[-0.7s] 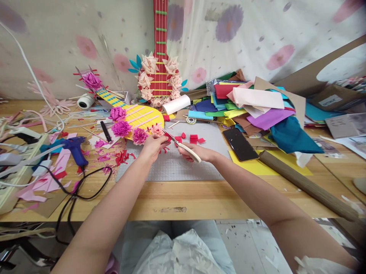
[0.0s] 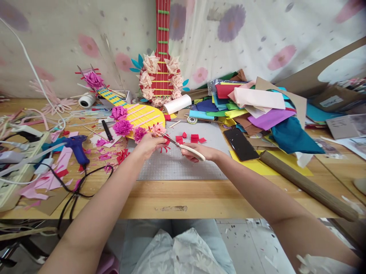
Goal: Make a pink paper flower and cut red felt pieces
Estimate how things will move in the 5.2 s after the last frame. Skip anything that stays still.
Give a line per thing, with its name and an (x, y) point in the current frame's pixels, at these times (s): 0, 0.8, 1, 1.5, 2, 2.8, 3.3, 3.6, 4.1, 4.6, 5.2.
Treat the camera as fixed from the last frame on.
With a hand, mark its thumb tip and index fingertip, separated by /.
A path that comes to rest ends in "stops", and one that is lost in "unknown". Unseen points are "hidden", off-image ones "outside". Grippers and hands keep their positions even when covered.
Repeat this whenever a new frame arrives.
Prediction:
white-handled scissors: (186, 148) (181, 151) (182, 141) (183, 133) (185, 132) (193, 121) (194, 123) (204, 122) (215, 127) (213, 128) (212, 134)
small red felt piece: (165, 141) (160, 143) (162, 143) (172, 146) (181, 145) (183, 146) (183, 146) (183, 146) (183, 146) (184, 146) (171, 151)
folded red felt piece: (179, 141) (179, 141) (179, 141) (179, 141) (179, 141) (179, 141) (179, 141) (179, 141) (179, 141) (182, 142) (166, 140)
bunch of red felt trimmings: (165, 148) (165, 148) (165, 148) hidden hidden (155, 147) (138, 150) stops
left hand: (168, 141)/(165, 137) (162, 146)/(156, 139) (163, 146)/(152, 139) (175, 146)/(161, 141) (182, 145)/(167, 139) (183, 153)/(175, 138) (160, 162)/(157, 146) (164, 158)/(166, 148) (149, 152)/(146, 154) (186, 148)/(183, 141) (166, 137)/(163, 138)
right hand: (180, 152)/(186, 153) (178, 155)/(185, 156) (176, 145)/(181, 148) (174, 146)/(181, 138) (180, 145)/(185, 139) (191, 129)/(193, 126) (193, 128)/(197, 125) (197, 128)/(203, 123) (207, 130)/(214, 129) (209, 132)/(213, 131) (213, 137)/(216, 134)

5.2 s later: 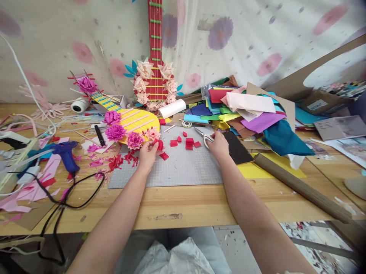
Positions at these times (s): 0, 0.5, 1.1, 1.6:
folded red felt piece: (160, 145) (161, 146) (167, 146) (168, 147)
left hand: (160, 142)/(157, 143) (164, 144)/(161, 144) (164, 148)/(165, 143) (164, 148)/(165, 143)
right hand: (207, 141)/(210, 138) (172, 145)/(175, 138) (170, 148)/(168, 142) (169, 150)/(167, 142)

